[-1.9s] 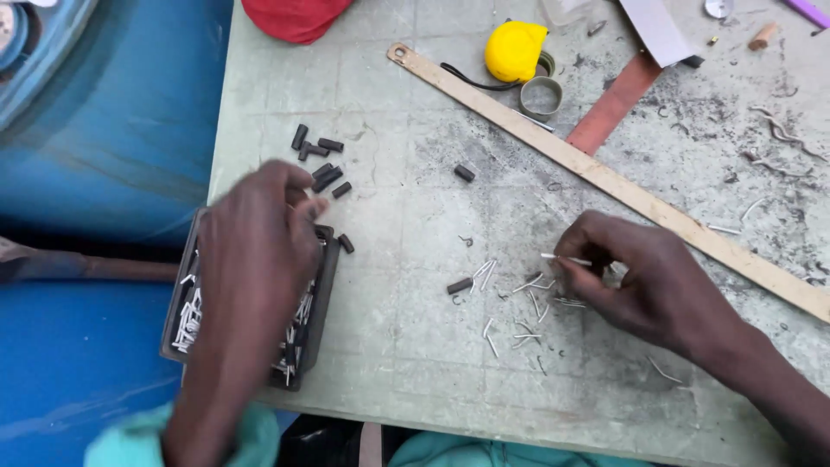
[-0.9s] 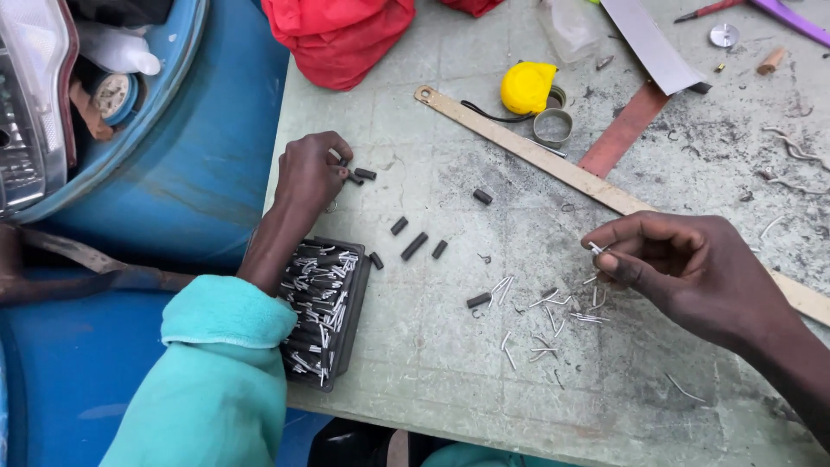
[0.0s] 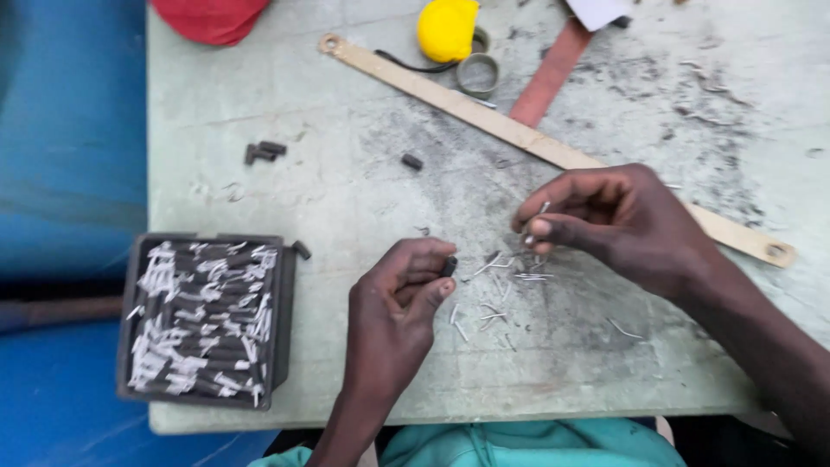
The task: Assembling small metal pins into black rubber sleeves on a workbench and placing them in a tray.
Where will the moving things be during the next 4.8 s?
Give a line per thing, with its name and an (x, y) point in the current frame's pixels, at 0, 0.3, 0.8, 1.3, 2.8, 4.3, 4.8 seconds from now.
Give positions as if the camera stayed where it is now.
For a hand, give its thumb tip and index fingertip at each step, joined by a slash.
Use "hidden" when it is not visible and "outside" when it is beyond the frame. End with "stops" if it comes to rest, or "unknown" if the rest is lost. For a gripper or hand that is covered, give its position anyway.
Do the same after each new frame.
black rubber sleeve: (449, 266) (497, 276) (498, 286) (499, 295) (517, 311) (461, 279) (472, 281)
small bunch of metal pins: (541, 213) (517, 256) (505, 280) (507, 289) hidden hidden hidden
left hand: (450, 281)/(452, 253) (498, 284)/(500, 261) (481, 283)/(487, 276) (478, 292)/(476, 290) (499, 309)/(496, 303) (446, 268)/(448, 260) (458, 276)/(462, 267)
right hand: (534, 232)/(521, 220) (532, 255)/(529, 235) (517, 288)/(515, 268) (513, 300)/(516, 301) (528, 304)/(516, 294) (545, 283)/(542, 270) (548, 283)/(552, 278)

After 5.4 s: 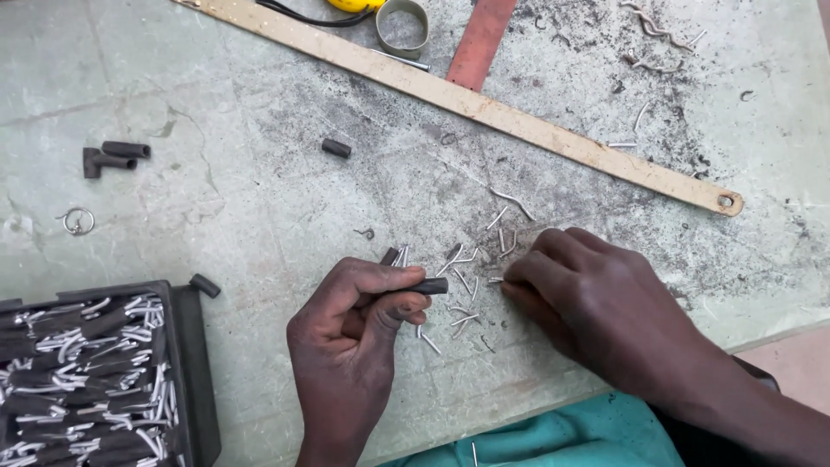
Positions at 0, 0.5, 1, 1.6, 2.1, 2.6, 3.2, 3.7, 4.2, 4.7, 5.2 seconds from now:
black rubber sleeve: (429, 285) (446, 301) (459, 308) (475, 319) (486, 325) (472, 330) (461, 319) (460, 323) (461, 324) (412, 305) (409, 301)
small bunch of metal pins: (495, 280) (496, 305) (482, 303) (496, 320) (496, 330) hidden hidden hidden hidden (429, 316) (424, 311)
left hand: (418, 290)/(419, 279) (432, 300)/(433, 287) (445, 316)/(442, 301) (449, 314)/(455, 322) (457, 323)/(467, 332) (458, 321)/(452, 312) (444, 312)/(442, 306) (446, 318)/(444, 301) (457, 320)/(454, 312) (393, 300)/(397, 286) (390, 295)/(401, 283)
right hand: (506, 287)/(514, 283) (506, 310)/(505, 307) (496, 322)/(504, 312) (498, 339)/(548, 341) (510, 344)/(510, 315) (484, 353)/(481, 334) (485, 341)/(478, 322) (494, 358)/(484, 328) (490, 348)/(488, 334) (507, 229)/(510, 209) (520, 236)/(533, 222)

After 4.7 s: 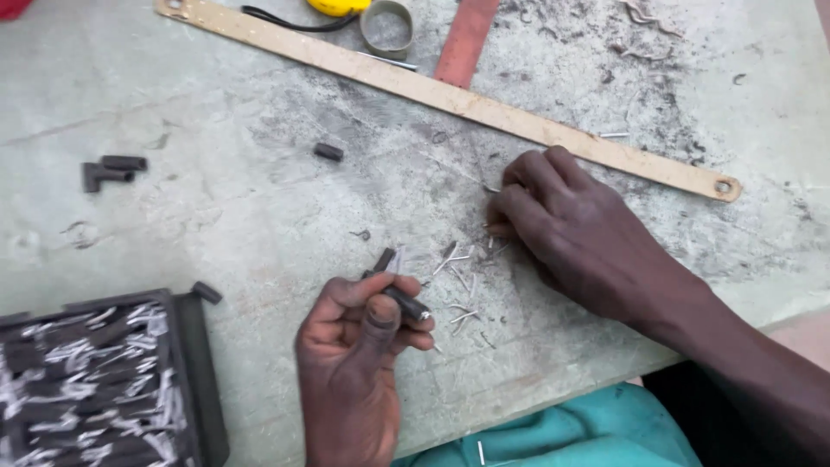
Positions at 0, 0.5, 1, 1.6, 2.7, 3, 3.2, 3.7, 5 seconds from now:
black rubber sleeve: (407, 304) (404, 300) (407, 300) (405, 305) (434, 315) (435, 311) (441, 319) (454, 328) (471, 348)
bent metal pin: hidden hidden hidden hidden (453, 320) (458, 315) (452, 326) (467, 337) hidden
left hand: (388, 298)/(393, 286) (385, 294)/(397, 282) (388, 295)/(398, 280) (385, 300)/(394, 284) (419, 312)/(412, 307) (421, 312)/(416, 304) (430, 317)/(424, 307) (440, 317)/(440, 310) (465, 340)/(479, 315)
right hand: (501, 226)/(503, 206) (514, 233)/(527, 219) (516, 270)/(508, 264) (504, 267)/(489, 249) (465, 329)/(461, 322) (468, 332)/(480, 329) (466, 346)/(485, 334) (474, 352)/(469, 332) (463, 363)/(450, 307)

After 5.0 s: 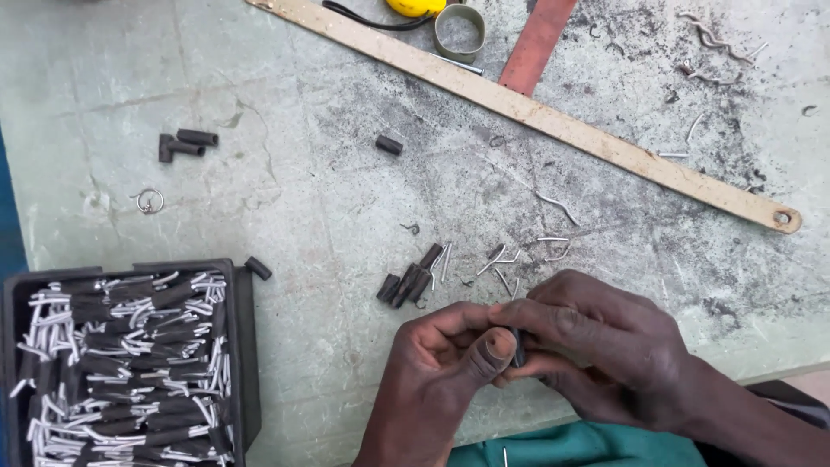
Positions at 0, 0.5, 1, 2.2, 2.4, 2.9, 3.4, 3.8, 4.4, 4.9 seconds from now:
black rubber sleeve: (516, 348) (458, 313) (377, 265) hidden hidden hidden hidden hidden hidden hidden
pair of straight metal pins: (444, 262) (444, 262) (444, 262) (444, 262) (444, 262) (444, 262) (444, 262) (458, 254) (482, 241) (505, 228)
left hand: (511, 339)/(520, 317) (501, 332)/(509, 319) (491, 342)/(506, 320) (521, 369)/(529, 366) (470, 342)/(481, 310) (396, 289)/(375, 255) (411, 297)/(402, 258) (396, 284)/(378, 251) (394, 288)/(396, 268) (374, 288)/(374, 259)
right hand: (509, 362)/(501, 305) (499, 352)/(483, 302) (418, 305)/(338, 253) (277, 286)/(217, 246) (542, 234)/(518, 198) (573, 229)/(570, 205) (494, 274)/(476, 261) (457, 271)/(406, 261) (450, 279)/(470, 268) (523, 247)/(520, 231)

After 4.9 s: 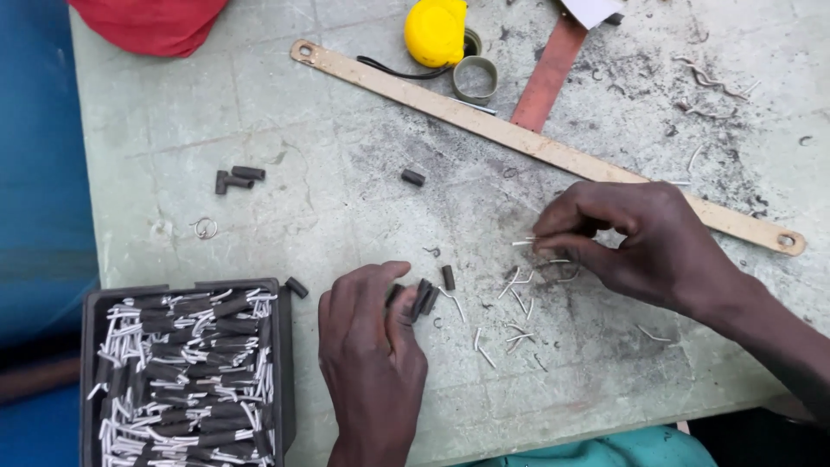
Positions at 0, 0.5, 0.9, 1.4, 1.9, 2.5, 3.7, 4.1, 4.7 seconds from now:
black rubber sleeve: (449, 276) (477, 258) (503, 308) (521, 320) (488, 306) (474, 297) (514, 319) (480, 303) (496, 314)
pair of straight metal pins: (525, 241) (581, 247) (534, 316) (542, 322) (503, 319) (485, 315) hidden (493, 316) (508, 326)
left hand: (408, 294)/(409, 269) (481, 268)/(474, 250) (498, 296)/(488, 289) (521, 316)/(505, 316) (488, 307)/(476, 293) (470, 296)/(469, 284) (515, 318)/(500, 304) (481, 304)/(466, 281) (494, 304)/(487, 289)
right hand: (542, 258)/(539, 243) (598, 273)/(600, 243) (553, 337)/(559, 327) (545, 340)/(551, 328) (556, 321)/(554, 293) (548, 293)/(524, 279) (543, 341)/(552, 339) (571, 292)/(552, 275) (584, 276)/(580, 283)

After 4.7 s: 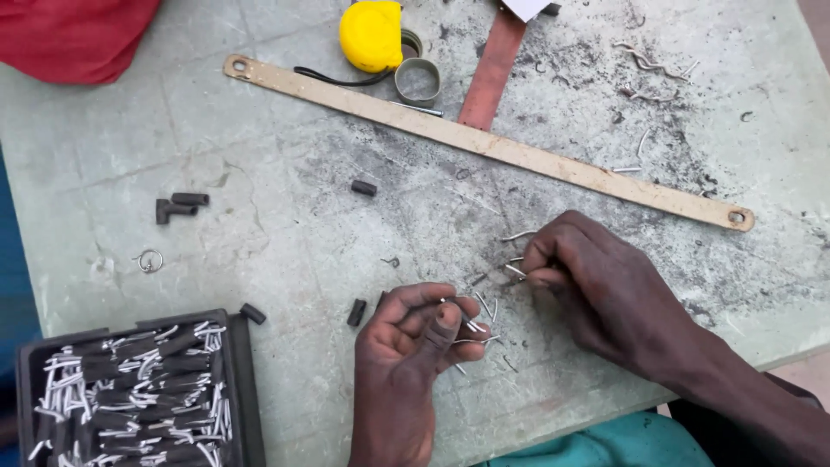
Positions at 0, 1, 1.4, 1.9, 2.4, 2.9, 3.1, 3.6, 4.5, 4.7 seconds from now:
black rubber sleeve: (458, 315) (438, 304) (468, 319) (494, 335) (429, 298) (436, 301) (450, 309) (482, 326) (501, 343) (487, 330)
bent metal pin: (515, 271) (458, 315) (491, 326) hidden hidden hidden hidden hidden hidden hidden
small bunch of metal pins: hidden (488, 339) (488, 339) (488, 339) (488, 339) (487, 330) (502, 314) (503, 327) (515, 353) (514, 348)
left hand: (453, 306)/(448, 290) (431, 301)/(430, 284) (465, 316)/(456, 300) (494, 335)/(485, 312) (430, 305)/(425, 284) (431, 305)/(429, 287) (443, 312)/(441, 294) (472, 333)/(466, 322) (499, 341)/(490, 329) (480, 330)/(474, 315)
right hand: (538, 269)/(537, 276) (521, 323)/(513, 318) (498, 340)/(512, 330) (490, 377)/(518, 345) (502, 340)/(498, 325) (497, 331)/(499, 325) (513, 320)/(512, 310) (507, 339)/(516, 327) (513, 370)/(515, 330) (542, 321)/(534, 300)

